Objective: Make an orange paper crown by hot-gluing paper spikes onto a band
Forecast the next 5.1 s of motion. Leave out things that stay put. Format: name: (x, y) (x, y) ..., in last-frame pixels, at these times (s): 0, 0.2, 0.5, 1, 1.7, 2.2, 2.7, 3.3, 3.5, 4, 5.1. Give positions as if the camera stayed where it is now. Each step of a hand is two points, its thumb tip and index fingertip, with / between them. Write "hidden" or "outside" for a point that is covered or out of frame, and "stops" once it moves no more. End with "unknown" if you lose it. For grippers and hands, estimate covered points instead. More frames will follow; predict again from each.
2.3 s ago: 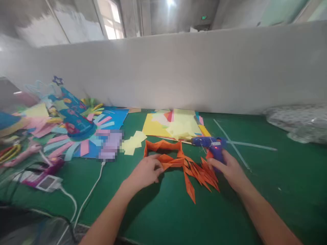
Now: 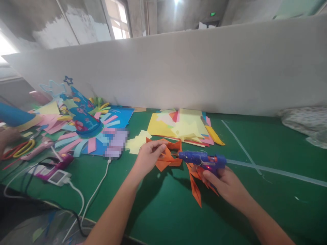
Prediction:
blue hot glue gun: (207, 161) (209, 160) (215, 156) (218, 155) (208, 163) (207, 163) (208, 163) (207, 162) (207, 162) (207, 162) (227, 149)
left hand: (167, 145)/(169, 145) (167, 148)/(169, 146) (166, 149)/(171, 146) (171, 150)/(169, 151) (170, 150)/(169, 149) (169, 150)/(170, 149) (170, 150)/(170, 150) (171, 154)/(170, 153) (170, 153)/(170, 153) (169, 153)/(169, 153) (167, 149)/(169, 147)
right hand: (201, 169)/(203, 179) (203, 167)/(203, 179) (208, 161)/(208, 175) (211, 162)/(205, 167) (202, 169)/(197, 170) (202, 171)/(198, 170) (202, 170)/(200, 175) (204, 169)/(205, 181) (205, 169)/(206, 181) (205, 168)/(205, 178) (216, 158)/(219, 157)

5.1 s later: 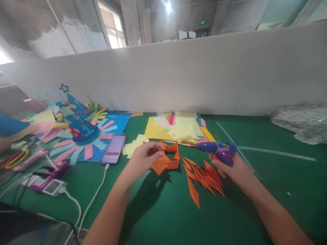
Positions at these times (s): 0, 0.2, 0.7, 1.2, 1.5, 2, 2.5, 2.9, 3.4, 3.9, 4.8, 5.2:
blue hot glue gun: (221, 150) (219, 151) (216, 153) stops
orange paper crown band: (165, 157) (165, 157) (165, 157) (163, 157) (163, 157) (158, 156) (155, 155) (156, 155) (156, 157) (162, 158) stops
orange folded paper spike: (161, 150) (161, 145) (161, 144) (160, 143) (159, 142) (124, 132) (117, 133) (140, 136) (146, 140) (155, 161) (157, 167) (158, 167)
left hand: (163, 152)/(165, 150) (164, 149)/(165, 142) (163, 146)/(162, 140) (161, 144)/(160, 143) (158, 142)/(158, 140) (124, 133)/(121, 131) (115, 133)/(113, 132) (140, 136)/(139, 133) (147, 141)/(147, 137) (155, 160)/(159, 162) (155, 163)/(160, 166) (157, 162)/(160, 167)
right hand: (211, 159)/(214, 157) (212, 157)/(217, 155) (214, 156)/(221, 159) (173, 172)/(172, 157) (170, 167)/(173, 161) (172, 171)/(176, 163) (160, 176)/(163, 157) (167, 168)/(161, 163) (158, 166)/(159, 169) (160, 171)/(166, 171) stops

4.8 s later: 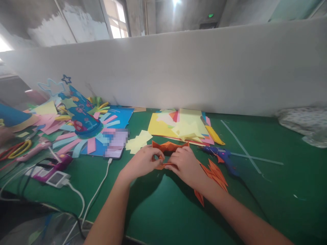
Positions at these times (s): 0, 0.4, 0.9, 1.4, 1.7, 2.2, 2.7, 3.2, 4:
left hand: (160, 160)/(164, 162) (161, 159)/(165, 164) (163, 163)/(164, 165) (163, 166)/(163, 163) (163, 166)/(162, 163) (163, 166)/(161, 161) (162, 167)/(162, 161) (161, 166)/(162, 163) (156, 159)/(157, 152)
right hand: (164, 166)/(170, 167) (164, 165)/(169, 166) (165, 165)/(171, 167) (165, 164)/(171, 167) (165, 165)/(172, 167) (163, 165)/(166, 164) (161, 160)/(165, 165) (161, 160)/(166, 166) (172, 159)/(165, 149)

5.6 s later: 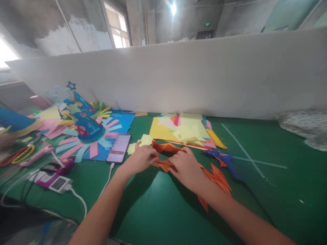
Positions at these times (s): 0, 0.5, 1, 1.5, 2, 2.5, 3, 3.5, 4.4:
left hand: (156, 158)/(157, 161) (158, 160)/(156, 163) (159, 162)/(158, 164) (161, 166)/(159, 162) (157, 166)/(158, 166) (159, 165)/(161, 164) (159, 164)/(161, 159) (158, 163)/(161, 159) (199, 207)/(205, 199)
right hand: (169, 165)/(170, 166) (164, 165)/(170, 168) (164, 164)/(171, 169) (165, 164)/(170, 169) (164, 165)/(170, 169) (165, 163)/(170, 168) (161, 164)/(164, 166) (161, 162)/(163, 166) (228, 158)/(231, 160)

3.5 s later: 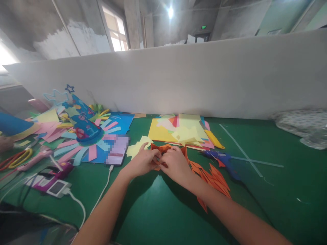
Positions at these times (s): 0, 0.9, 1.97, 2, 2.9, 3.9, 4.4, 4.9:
blue hot glue gun: (221, 157) (223, 158) (215, 149) (216, 148) (203, 158) stops
orange folded paper spike: (202, 203) (203, 200) (178, 166) (177, 164) (170, 154) (170, 155) (169, 154) (167, 151)
left hand: (157, 165)/(160, 161) (198, 208)/(204, 200) (180, 167)/(182, 163) (177, 165)/(180, 161) (166, 150)/(170, 150) (167, 153)/(172, 150) (166, 152)/(170, 149) (164, 150)/(168, 147)
right hand: (161, 163)/(162, 167) (226, 158)/(229, 161) (217, 159)/(216, 156) (217, 159)/(215, 156) (200, 166)/(207, 176) (199, 166)/(203, 173) (200, 167)/(201, 171) (199, 168)/(203, 174)

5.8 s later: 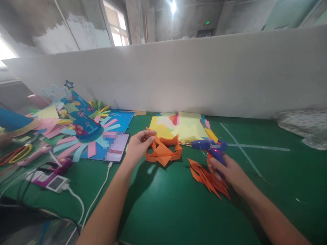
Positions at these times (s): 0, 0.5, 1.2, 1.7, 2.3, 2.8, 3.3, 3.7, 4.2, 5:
blue hot glue gun: (214, 147) (218, 150) (214, 154) stops
orange paper crown band: (163, 151) (163, 151) (159, 151) (162, 150) (165, 151) (165, 151) (165, 151) (165, 153) (165, 153) (161, 142)
orange folded paper spike: (153, 135) (145, 130) (146, 128) (158, 138) (162, 148) (162, 148) (162, 148) (163, 149) stops
left hand: (155, 138)/(155, 134) (149, 133)/(147, 130) (149, 132)/(150, 130) (156, 142)/(162, 142) (160, 149)/(167, 152) (158, 153)/(168, 156) (158, 155)/(166, 156) (160, 157)/(164, 157) (162, 158)/(167, 150) (167, 154)/(165, 150)
right hand: (208, 157)/(212, 165) (216, 157)/(224, 163) (163, 164)/(169, 153) (167, 156)/(168, 159) (163, 155)/(167, 158) (164, 155)/(167, 159) (163, 156)/(167, 159) (162, 156)/(164, 158) (165, 157)/(168, 162) (168, 144)/(172, 148)

